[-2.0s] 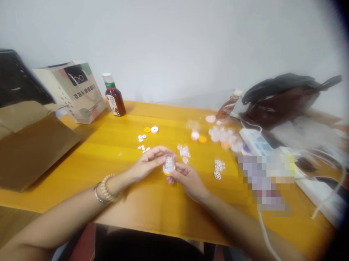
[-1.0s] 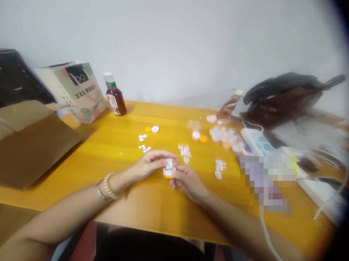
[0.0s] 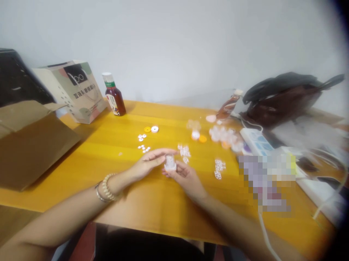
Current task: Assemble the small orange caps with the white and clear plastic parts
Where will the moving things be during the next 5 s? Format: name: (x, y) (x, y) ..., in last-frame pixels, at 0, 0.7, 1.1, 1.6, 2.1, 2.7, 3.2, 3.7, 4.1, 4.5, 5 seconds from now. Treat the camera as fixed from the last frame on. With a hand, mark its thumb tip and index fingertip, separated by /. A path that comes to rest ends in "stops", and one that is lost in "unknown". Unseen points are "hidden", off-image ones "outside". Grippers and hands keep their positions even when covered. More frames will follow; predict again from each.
left hand: (166, 157)/(175, 152) (166, 157)/(172, 150) (167, 160)/(162, 164) (165, 162)/(167, 155) (165, 161)/(160, 162) (166, 166)/(163, 162) (165, 162)/(168, 152) (166, 163)/(168, 156) (167, 165)/(169, 157) (163, 162)/(172, 154) (166, 160)/(175, 153)
right hand: (168, 170)/(167, 164) (170, 168)/(174, 162) (167, 173)/(170, 165) (169, 171)/(172, 164) (167, 173)/(171, 165) (168, 174)/(171, 165) (168, 169)/(173, 163) (168, 171)/(173, 163) (168, 173)/(171, 165) (172, 170)/(168, 167) (174, 167)/(168, 165)

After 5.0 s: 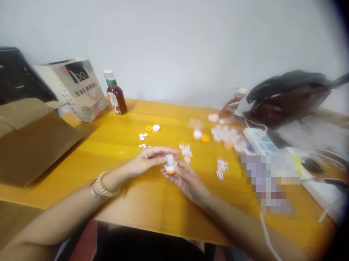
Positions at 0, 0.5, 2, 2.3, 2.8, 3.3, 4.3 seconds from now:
clear and white plastic assembly with orange base: (170, 165) (171, 164) (170, 167) (173, 163) (172, 157) (175, 161) (172, 158)
left hand: (167, 159)/(177, 153) (166, 164)/(172, 151) (170, 162)/(173, 157) (171, 172)/(175, 165) (171, 164)/(174, 159) (175, 166)/(176, 167) (173, 165)/(174, 160)
right hand: (175, 167)/(170, 164) (168, 173)/(175, 166) (176, 171)/(172, 166) (180, 167)/(172, 163) (176, 166)/(170, 165) (182, 161)/(172, 171) (176, 167)/(178, 163)

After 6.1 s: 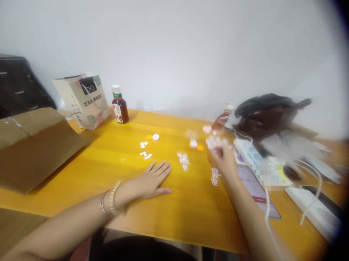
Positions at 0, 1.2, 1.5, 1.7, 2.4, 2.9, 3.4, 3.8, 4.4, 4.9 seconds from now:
white plastic disc: (142, 146) (160, 169) (165, 175) (164, 177) (164, 179) (164, 179) hidden hidden hidden hidden
round orange cap: (149, 137) (149, 137) (149, 137) (149, 137) (149, 137) (150, 136) (165, 174) stops
left hand: (169, 192)/(172, 167) (152, 151)/(152, 153) (166, 176)/(165, 177) (166, 178)/(164, 179) (142, 140)/(140, 135) (151, 138)/(149, 139) (165, 179)/(171, 172) (163, 179)/(169, 172) (142, 158)/(144, 159) (119, 157)/(122, 158)
right hand: (210, 148)/(213, 151) (174, 184)/(183, 187) (175, 183)/(182, 186) (175, 183)/(182, 186) (175, 182)/(183, 186) (175, 183)/(182, 186) (175, 182)/(182, 185) (174, 181)/(181, 185) (172, 179)/(176, 181) (172, 179)/(178, 182)

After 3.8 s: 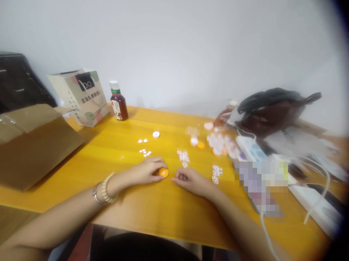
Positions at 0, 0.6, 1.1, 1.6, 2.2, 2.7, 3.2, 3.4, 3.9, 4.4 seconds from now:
tiny clear plastic part: (122, 157) (122, 156) (123, 156) (139, 161) (165, 169) (166, 170) hidden hidden hidden hidden
left hand: (163, 177)/(169, 170) (142, 156)/(143, 156) (119, 155)/(122, 156) (120, 156)/(121, 157) (164, 169)/(161, 168) (166, 170)/(164, 169) (166, 173)/(168, 172) (165, 173)/(168, 172) (165, 172)/(166, 172) (163, 171)/(164, 171)
right hand: (174, 179)/(181, 183) (172, 177)/(176, 179) (172, 177)/(178, 180) (172, 177)/(178, 181) (170, 172)/(171, 174) (166, 172)/(167, 173) (166, 171)/(168, 172) (167, 171)/(169, 172) (167, 170)/(168, 172) (167, 175)/(167, 167)

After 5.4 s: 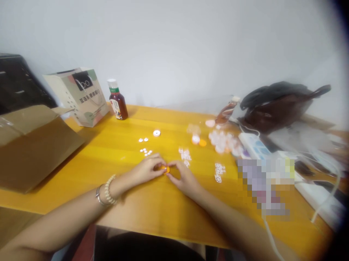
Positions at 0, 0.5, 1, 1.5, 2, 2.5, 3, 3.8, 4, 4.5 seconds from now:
left hand: (166, 169)/(166, 168) (163, 173)/(169, 171) (163, 173)/(170, 169) (163, 174)/(169, 169) (163, 175)/(169, 169) stops

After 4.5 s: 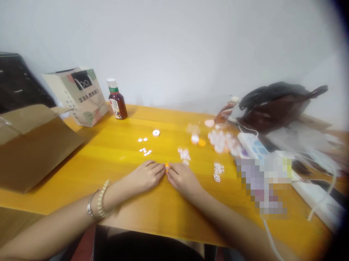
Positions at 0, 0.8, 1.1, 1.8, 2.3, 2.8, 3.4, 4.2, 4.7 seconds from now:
small white plastic insert: (145, 154) hidden hidden (147, 154) (147, 153) (154, 160) (164, 169) stops
left hand: (161, 176)/(165, 171) (155, 160)/(156, 160) (147, 155)/(145, 155) (147, 154)/(147, 155) (147, 153)/(145, 157) (146, 153)/(144, 156) (162, 170)/(164, 171) (161, 172)/(166, 172) (157, 174)/(166, 173)
right hand: (169, 172)/(166, 173) (169, 173)/(170, 164) (169, 174)/(169, 164) (168, 176)/(168, 165) stops

